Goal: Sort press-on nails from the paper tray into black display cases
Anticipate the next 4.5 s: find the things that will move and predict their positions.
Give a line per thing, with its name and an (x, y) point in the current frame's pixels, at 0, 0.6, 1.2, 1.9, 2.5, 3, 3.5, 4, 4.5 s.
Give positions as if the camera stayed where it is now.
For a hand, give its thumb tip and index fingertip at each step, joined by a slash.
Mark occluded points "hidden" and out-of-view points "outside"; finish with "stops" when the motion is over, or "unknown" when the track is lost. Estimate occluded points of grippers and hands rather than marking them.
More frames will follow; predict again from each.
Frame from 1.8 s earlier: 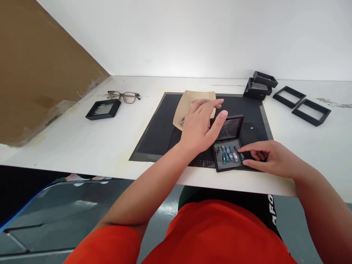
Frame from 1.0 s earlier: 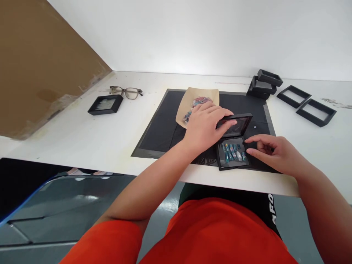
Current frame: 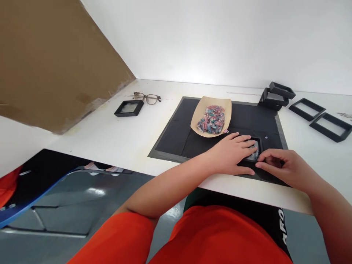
black display case with blue nails: (250, 152) (251, 151) (274, 151) (97, 112) stops
black hinged display case: (129, 109) (129, 109) (129, 109) (129, 109) (129, 109) (129, 107) (183, 93) (295, 140) (284, 140)
left hand: (254, 175)/(256, 149) (255, 172)/(260, 148) (246, 145)/(263, 149) (92, 113)/(99, 113) (130, 113)/(123, 107) (138, 107)/(133, 102) (186, 108)/(184, 110) (303, 155)/(289, 150) (296, 152)/(281, 145)
right hand: (254, 164)/(259, 168) (253, 164)/(263, 165) (286, 143)/(283, 155) (275, 149)/(281, 160) unknown

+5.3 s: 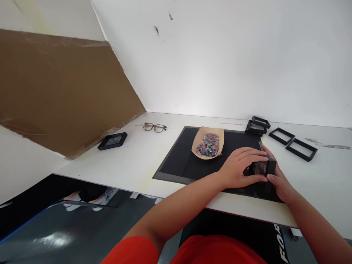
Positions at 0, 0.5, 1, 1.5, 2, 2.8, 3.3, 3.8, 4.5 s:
black hinged display case: (261, 168) (256, 162) (257, 171) (273, 184) (265, 169) (260, 168) (259, 172) (263, 168) (251, 168)
left hand: (271, 183)/(269, 160) (255, 174)/(253, 143) (265, 182)/(256, 154) (265, 192)/(276, 189) (248, 169)/(270, 165) (265, 191)/(261, 150) (265, 191)/(263, 156) (261, 187)/(260, 150) (240, 170)/(244, 133)
right hand: (266, 170)/(261, 147) (271, 161)/(251, 151) (259, 163)/(248, 158) (264, 166)/(254, 160) (265, 156)/(250, 154) (263, 166)/(253, 156) (261, 169)/(253, 158) (273, 163)/(255, 154) (269, 167)/(259, 158)

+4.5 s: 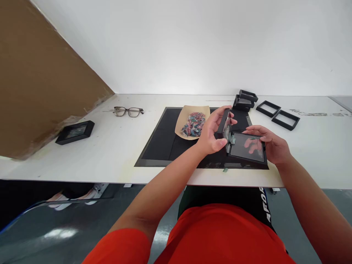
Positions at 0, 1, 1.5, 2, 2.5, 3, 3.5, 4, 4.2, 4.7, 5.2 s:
black hinged display case: (238, 142) (243, 141) (249, 139) (251, 134) (250, 141) (246, 140) (246, 140) (252, 119) (248, 102) (202, 104) (235, 93)
left hand: (226, 144)/(230, 106) (229, 150)/(233, 111) (241, 152)/(233, 117) (242, 159)/(237, 142) (250, 161)/(246, 139) (248, 154)/(242, 139) (245, 153)/(240, 147) (242, 137)/(237, 126) (241, 129)/(234, 116) (187, 101)/(186, 106) (214, 128)/(216, 125)
right hand: (256, 140)/(247, 131) (257, 134)/(253, 131) (266, 126)/(255, 124) (256, 128)/(260, 121) (252, 128)/(255, 127) (245, 139)/(247, 133) (245, 138)/(247, 136) (251, 120)/(255, 123) (244, 104)/(248, 108) (212, 105)/(201, 102) (236, 97)/(237, 94)

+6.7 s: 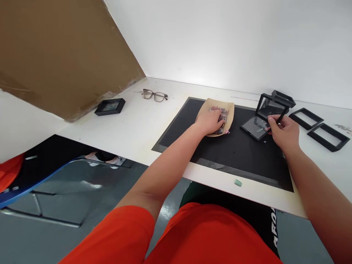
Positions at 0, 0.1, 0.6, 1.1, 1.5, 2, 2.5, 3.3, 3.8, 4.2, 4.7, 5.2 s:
black hinged display case: (265, 116) (265, 116) (265, 116) (245, 103) (221, 99) (233, 101) (270, 117) (257, 133) (262, 145) (267, 158) (260, 151) (259, 149)
left hand: (223, 120)/(219, 118) (223, 121)/(219, 119) (221, 122)/(215, 122) (214, 120)/(216, 116) (221, 114)/(218, 113) (219, 113)/(216, 115) (212, 125)/(211, 122) (233, 111)/(234, 111) (259, 135)/(249, 137) (255, 142)/(256, 148) (250, 157)/(254, 170) (251, 164)/(254, 170)
right hand: (267, 118)/(268, 118) (267, 118)/(269, 118) (266, 115)/(267, 115) (252, 106)/(252, 100) (230, 103)/(225, 94) (235, 101)/(235, 99) (270, 112)/(271, 113) (255, 130)/(257, 120) unknown

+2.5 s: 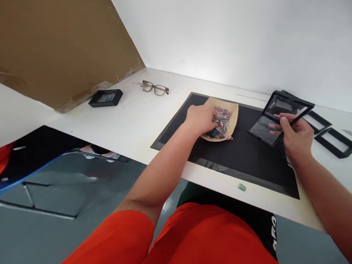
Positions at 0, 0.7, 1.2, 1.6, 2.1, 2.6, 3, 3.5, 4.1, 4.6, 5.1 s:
black hinged display case: (278, 119) (263, 135) (268, 148) (273, 162) (266, 154) (265, 152) stops
gray-blue press-on nail: hidden hidden (260, 142) hidden hidden hidden hidden (261, 168) (259, 168) (255, 164) hidden
left hand: (216, 124)/(214, 120) (242, 111)/(243, 111) (274, 140)/(260, 141) (270, 148)/(269, 155) (259, 163)/(263, 177) (257, 168)/(260, 175) (257, 166)/(258, 167) (258, 166)/(251, 164) (250, 162)/(251, 166) (250, 160)/(247, 162) (255, 165)/(250, 162)
right hand: (279, 114)/(279, 114) (261, 131)/(263, 122) unknown

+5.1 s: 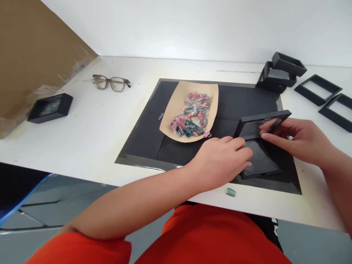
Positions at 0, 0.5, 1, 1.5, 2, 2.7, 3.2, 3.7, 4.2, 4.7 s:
left hand: (248, 161)/(242, 157) (249, 162)/(237, 160) (249, 165)/(239, 162) (244, 164)/(236, 164) (246, 158)/(242, 158) (256, 159)/(249, 161) (188, 128)/(187, 126) (191, 118)/(197, 111) (192, 105)/(197, 103) (197, 124)/(199, 122)

